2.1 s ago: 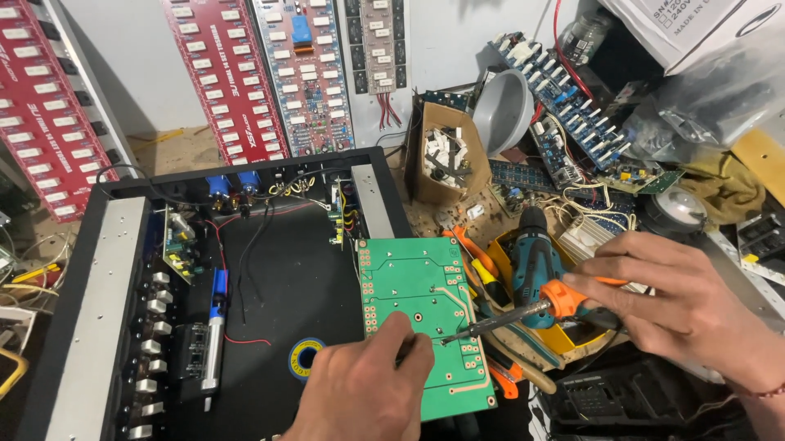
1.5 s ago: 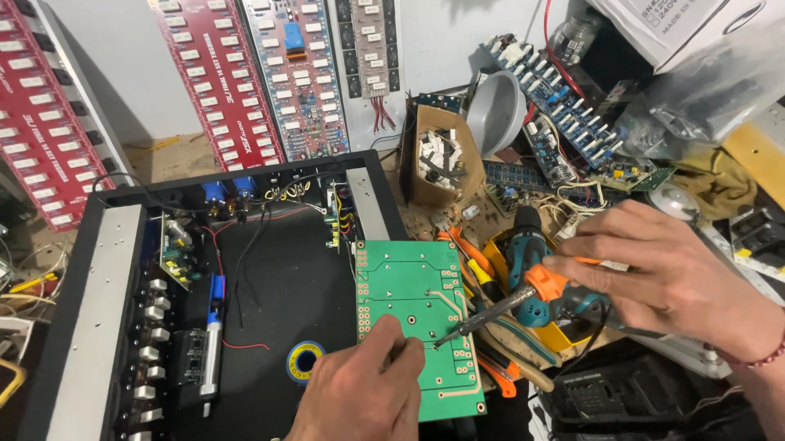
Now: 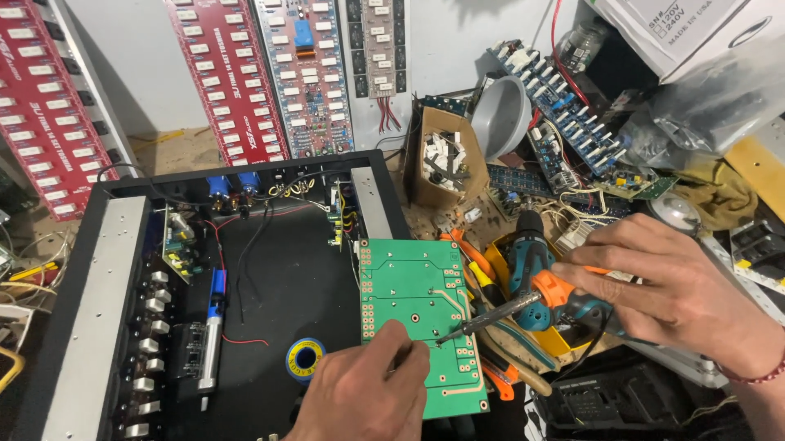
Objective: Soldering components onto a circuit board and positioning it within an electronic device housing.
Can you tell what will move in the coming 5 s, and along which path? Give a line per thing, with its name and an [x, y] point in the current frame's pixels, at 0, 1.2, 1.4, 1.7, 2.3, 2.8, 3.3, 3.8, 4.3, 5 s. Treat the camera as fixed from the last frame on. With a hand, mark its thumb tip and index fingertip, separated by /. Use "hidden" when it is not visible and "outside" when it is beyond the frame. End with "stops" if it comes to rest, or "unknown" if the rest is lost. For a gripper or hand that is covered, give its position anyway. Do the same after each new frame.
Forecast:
green circuit board with black capacitors: [418, 325] [418, 325] [418, 325] [418, 325] [418, 325] [418, 325] [417, 326] [416, 323] [419, 320] [417, 301]
orange-handled soldering iron: [549, 289] [549, 290] [550, 290] [551, 290] [552, 292] [556, 300] [562, 314] [582, 312] [584, 371] [601, 340]
left hand: [398, 359]/[400, 378] [403, 356]/[411, 366] [403, 357]/[410, 369] [396, 364]/[410, 372] [290, 346]/[306, 324] [370, 413]/[353, 321] [420, 384]/[416, 368] [416, 382]/[427, 363] [433, 375]/[434, 347] [407, 367]/[422, 336]
right hand: [605, 285]/[553, 265] [609, 284]/[556, 267] [611, 283]/[557, 267] [616, 282]/[558, 267] [618, 281]/[559, 269] [615, 299]/[562, 277] [622, 317]/[569, 289] [647, 336]/[597, 288] [606, 383]/[605, 366] [621, 359]/[612, 317]

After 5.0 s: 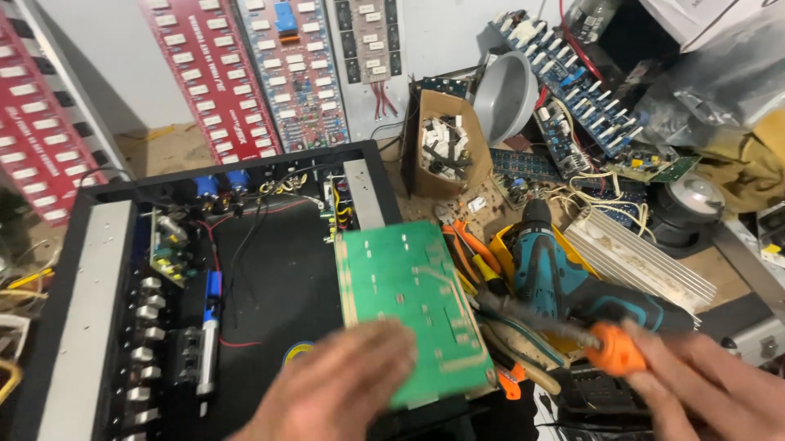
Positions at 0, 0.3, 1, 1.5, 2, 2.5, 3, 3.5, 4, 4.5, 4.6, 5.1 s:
green circuit board with black capacitors: [407, 311] [393, 300] [337, 318] [337, 336] [357, 364] [371, 376] [392, 387] [449, 413] [420, 402] [397, 387] [386, 383] [344, 375]
orange-handled soldering iron: [611, 348] [523, 245] [495, 242] [496, 303] [559, 317] [515, 386] [579, 358] [531, 289] [546, 298] [494, 288] [483, 285] [489, 328]
left hand: [392, 391]/[410, 353] [349, 353]/[384, 344] [226, 431]/[265, 348] [333, 438]/[326, 381] [315, 431]/[337, 384] [333, 439]/[342, 386] outside/[314, 366] outside/[402, 420] outside/[370, 397] [333, 429]/[336, 390] outside/[314, 380] [303, 420]/[284, 364]
right hand: [632, 369]/[623, 322] [502, 268]/[496, 269] [418, 277]/[434, 267] [416, 322]/[434, 307] [556, 343]/[528, 310] [529, 386]/[533, 372] [571, 371]/[547, 353] [483, 324]/[479, 325] [462, 327]/[463, 322] [439, 322]/[440, 312] [430, 319]/[433, 308] [489, 373]/[478, 311]

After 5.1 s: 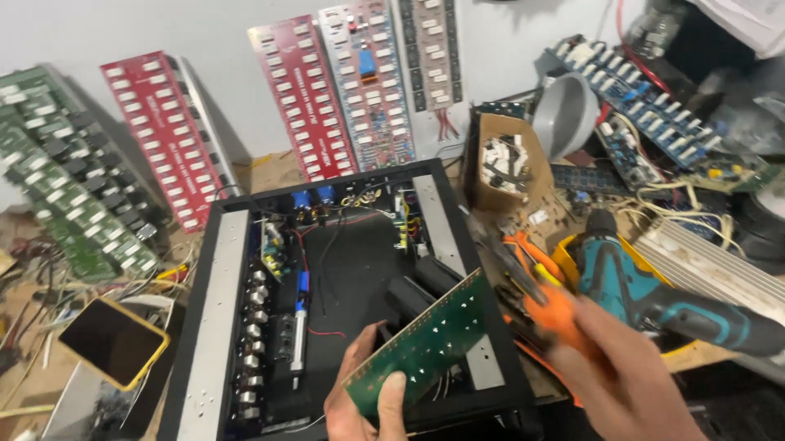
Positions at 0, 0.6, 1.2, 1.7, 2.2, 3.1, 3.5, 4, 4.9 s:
green circuit board with black capacitors: [422, 345] [419, 348] [412, 350] [420, 360] [422, 356] [438, 358] stops
orange-handled soldering iron: [552, 307] [545, 425] [544, 414] [550, 373] [549, 377] [560, 391] [559, 397] [560, 395] [569, 395]
left hand: [395, 366]/[376, 327] [389, 367]/[392, 336] [386, 376]/[391, 343] [393, 385]/[390, 345] [396, 383]/[384, 340] [416, 384]/[393, 338] stops
right hand: [554, 346]/[541, 294] outside/[547, 395] [562, 430]/[557, 393] [589, 376]/[564, 356] [581, 377]/[565, 356] [609, 387]/[579, 377] [584, 393]/[574, 386] [596, 393]/[575, 384] [603, 393]/[583, 380]

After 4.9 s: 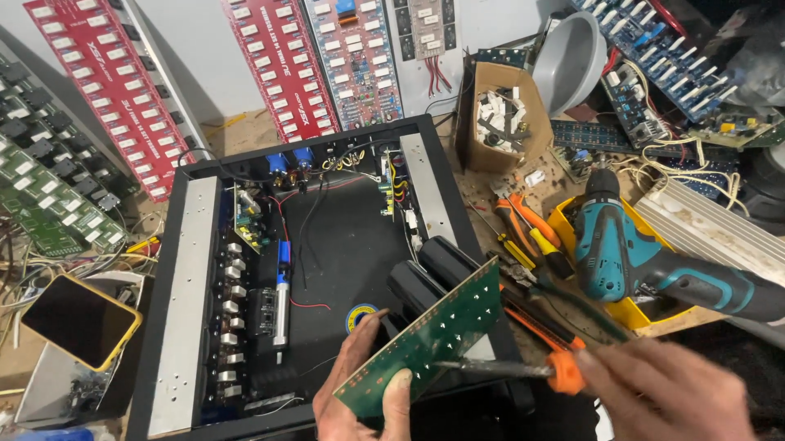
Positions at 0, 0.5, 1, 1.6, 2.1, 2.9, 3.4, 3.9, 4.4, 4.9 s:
green circuit board with black capacitors: [426, 338] [429, 336] [431, 338] [434, 342] [450, 340] [489, 371] [481, 374] [489, 376] [485, 374] [461, 369]
orange-handled soldering iron: [563, 371] [550, 396] [552, 386] [565, 375] [572, 383] [623, 419] [619, 415] [616, 411] [612, 407] [580, 388]
left hand: [402, 365]/[377, 318] [406, 363]/[379, 318] [406, 365]/[387, 321] [407, 369]/[390, 326] [409, 367]/[393, 328] [426, 378]/[431, 377] [441, 376]/[439, 350] [450, 385]/[445, 355] [431, 378]/[431, 350] [406, 387]/[417, 347]
right hand: [600, 369]/[579, 356] [575, 390]/[570, 380] [571, 402]/[565, 382] [591, 389]/[575, 354] [590, 360]/[593, 365] [612, 411]/[623, 412] unknown

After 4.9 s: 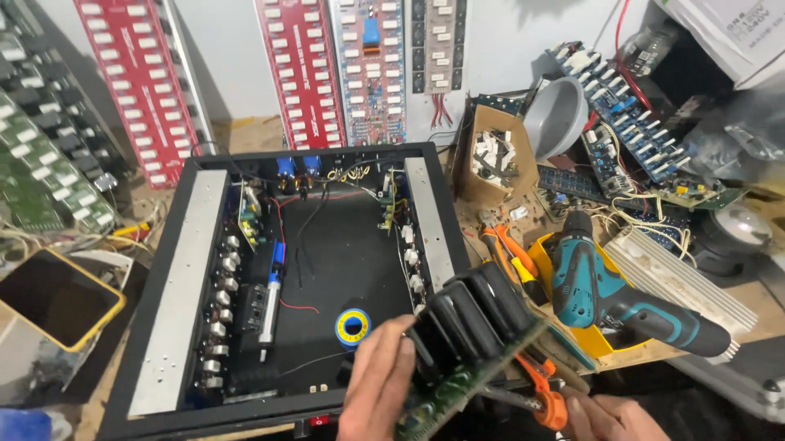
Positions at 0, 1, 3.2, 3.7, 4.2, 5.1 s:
green circuit board with black capacitors: [464, 356] [402, 305] [391, 297] [390, 297] [391, 301] [396, 316]
orange-handled soldering iron: [549, 409] [558, 368] hidden [536, 358] [538, 360] [555, 335]
left hand: [414, 369]/[425, 336] [360, 315]/[377, 317] [402, 347]/[346, 339] [399, 344]/[347, 322] [398, 343]/[358, 302] [399, 363]/[374, 298]
right hand: [567, 402]/[560, 404] [582, 377]/[582, 367] unknown

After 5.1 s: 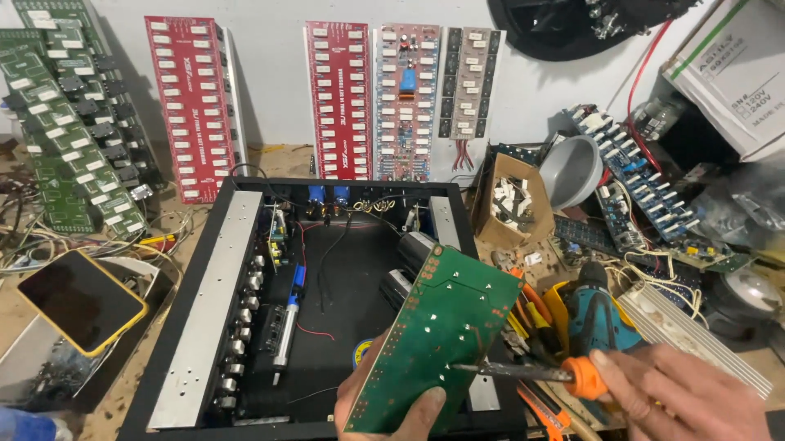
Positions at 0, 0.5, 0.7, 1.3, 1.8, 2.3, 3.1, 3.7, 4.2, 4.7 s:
green circuit board with black capacitors: [434, 343] [443, 362] [445, 365] [437, 359] [441, 359] [424, 343] [418, 325] [509, 376] [496, 380] [486, 378]
orange-handled soldering iron: [584, 376] [597, 378] [604, 374] [605, 380] [610, 377] [649, 379] [661, 350] [637, 328] [611, 356] [611, 374]
left hand: [438, 389]/[412, 324] [443, 400]/[402, 337] [446, 392]/[396, 332] [440, 408]/[418, 357] [447, 403]/[417, 353] [434, 391]/[395, 346] [434, 382]/[375, 333] outside/[525, 344] [415, 381]/[492, 327] [393, 374]/[404, 331]
right hand: [623, 391]/[598, 346] [656, 398]/[608, 347] [652, 409]/[611, 342] [656, 420]/[616, 355] [668, 413]/[620, 343] [708, 400]/[666, 357] [635, 371]/[615, 339] [590, 357]/[594, 349] [562, 384]/[549, 355] [562, 402]/[552, 368]

